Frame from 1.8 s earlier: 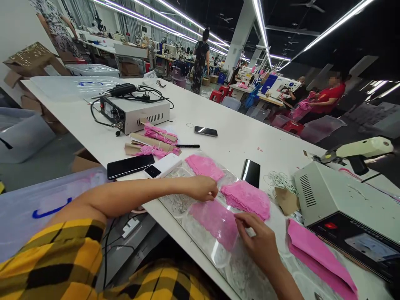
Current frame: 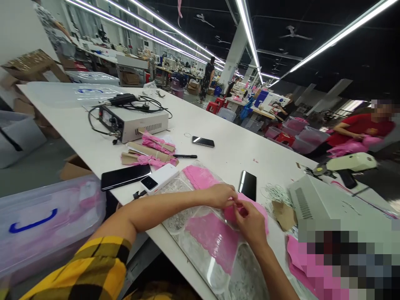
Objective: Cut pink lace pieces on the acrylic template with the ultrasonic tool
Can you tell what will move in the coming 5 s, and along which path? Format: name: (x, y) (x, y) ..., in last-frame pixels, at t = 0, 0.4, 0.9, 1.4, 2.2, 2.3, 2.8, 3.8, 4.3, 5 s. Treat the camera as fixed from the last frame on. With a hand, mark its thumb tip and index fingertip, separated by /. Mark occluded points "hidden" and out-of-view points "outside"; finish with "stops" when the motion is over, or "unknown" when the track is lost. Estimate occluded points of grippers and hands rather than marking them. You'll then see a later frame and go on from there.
pink lace piece: (241, 206) (250, 212) (297, 228) (317, 257) outside outside outside stops
sheer pink mesh piece: hidden hidden hidden hidden hidden hidden (332, 273) (332, 274) (302, 277) (279, 297)
sheer pink mesh piece: hidden hidden hidden hidden hidden hidden hidden (333, 277) (304, 281) outside
left hand: (234, 203)/(236, 206) (253, 223)/(241, 211) (269, 227)/(265, 225) (278, 250)/(275, 244) (248, 292)/(240, 290) (243, 275)/(243, 278) (302, 254)/(298, 249) (313, 255)/(311, 248) (283, 274)/(282, 278) unknown
right hand: (234, 205)/(235, 203) (254, 200)/(254, 202) (324, 233)/(319, 234) (339, 265)/(334, 263) outside outside (313, 294)/(303, 289) (333, 287)/(313, 271) (316, 277)/(314, 292) outside

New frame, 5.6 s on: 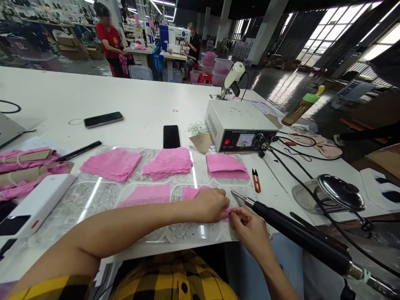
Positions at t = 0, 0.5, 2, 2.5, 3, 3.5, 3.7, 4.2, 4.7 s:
sheer pink mesh piece: (200, 196) (199, 196) (208, 210) (161, 203) (144, 208) (143, 208) (139, 209) (142, 207) (139, 202)
sheer pink mesh piece: (201, 197) (199, 197) (212, 212) (207, 208) (217, 210) (217, 210) (217, 210) (217, 210) (203, 209)
left hand: (226, 214)/(222, 212) (225, 213)/(224, 212) (211, 198)/(212, 201) (153, 187)/(145, 193) (126, 199)/(120, 204) (110, 220)/(111, 223) (102, 226)/(104, 231) (130, 224)/(141, 210) (166, 230)/(174, 224)
right hand: (230, 212)/(228, 218) (230, 212)/(226, 216) (232, 214)/(232, 223) (224, 216)/(227, 214) (174, 216)/(175, 217) (178, 194)/(177, 199) (173, 192)/(174, 196) (169, 214)/(163, 214) (221, 210)/(219, 205)

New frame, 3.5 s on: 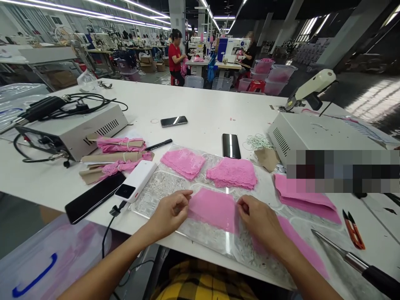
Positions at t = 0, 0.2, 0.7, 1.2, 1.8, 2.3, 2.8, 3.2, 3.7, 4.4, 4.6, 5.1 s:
sheer pink mesh piece: (212, 208) (209, 208) (213, 207) (210, 202) (210, 202) (210, 202) (214, 216) (213, 214) (210, 214) (208, 214) (211, 215) (205, 197)
sheer pink mesh piece: (297, 243) (297, 243) (297, 243) (276, 234) (287, 233) (281, 243) (281, 243) (281, 243) (281, 243) (281, 243) (281, 243) (288, 237)
left hand: (186, 209)/(186, 212) (179, 211)/(180, 216) (198, 219)/(207, 209) (239, 241)/(243, 237) (254, 234)/(260, 223) (231, 218)/(235, 215) (231, 202)/(235, 205) (230, 200)/(231, 204) (229, 199)/(229, 203) (230, 198)/(230, 202) (233, 200)/(237, 201) (270, 239)/(271, 230)
right hand: (242, 206)/(240, 210) (237, 201)/(237, 206) (239, 225)/(230, 222) (308, 247)/(301, 238) (319, 261)/(311, 257) (255, 208)/(250, 212) (244, 209)/(242, 211) (234, 208)/(233, 211) (233, 210)/(235, 219) (234, 211)/(234, 219) (258, 205)/(254, 209) (331, 267)/(322, 259)

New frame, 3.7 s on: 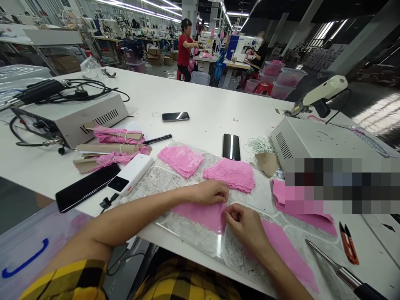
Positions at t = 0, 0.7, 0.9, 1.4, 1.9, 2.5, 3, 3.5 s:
sheer pink mesh piece: (203, 214) (201, 214) (204, 215) (201, 198) stops
sheer pink mesh piece: (284, 248) (284, 248) (284, 248) (284, 245) (273, 241) stops
black ultrasonic cutting tool: (353, 283) (353, 283) (353, 283) (353, 283) (353, 283) outside outside outside
left hand: (224, 200)/(223, 205) (225, 199)/(224, 204) (227, 201)/(231, 203) (261, 245)/(264, 235) (289, 267)/(298, 261) (289, 273)/(311, 275) (287, 280)/(309, 280) (288, 281)/(314, 283)
right hand: (226, 213)/(227, 221) (227, 213)/(227, 221) (252, 210)/(248, 213) (321, 280)/(313, 270) outside outside outside outside

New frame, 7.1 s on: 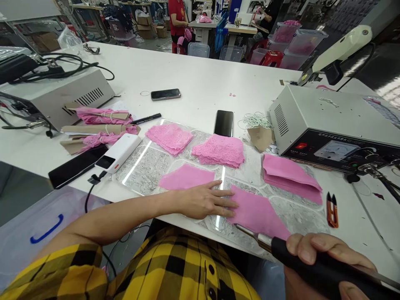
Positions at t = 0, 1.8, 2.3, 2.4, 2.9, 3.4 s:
black ultrasonic cutting tool: (316, 268) hidden (259, 232) (257, 231) (257, 232) (258, 228)
left hand: (215, 211)/(233, 219) (190, 202)/(202, 198) (186, 204)/(198, 199) (185, 204)/(197, 198) stops

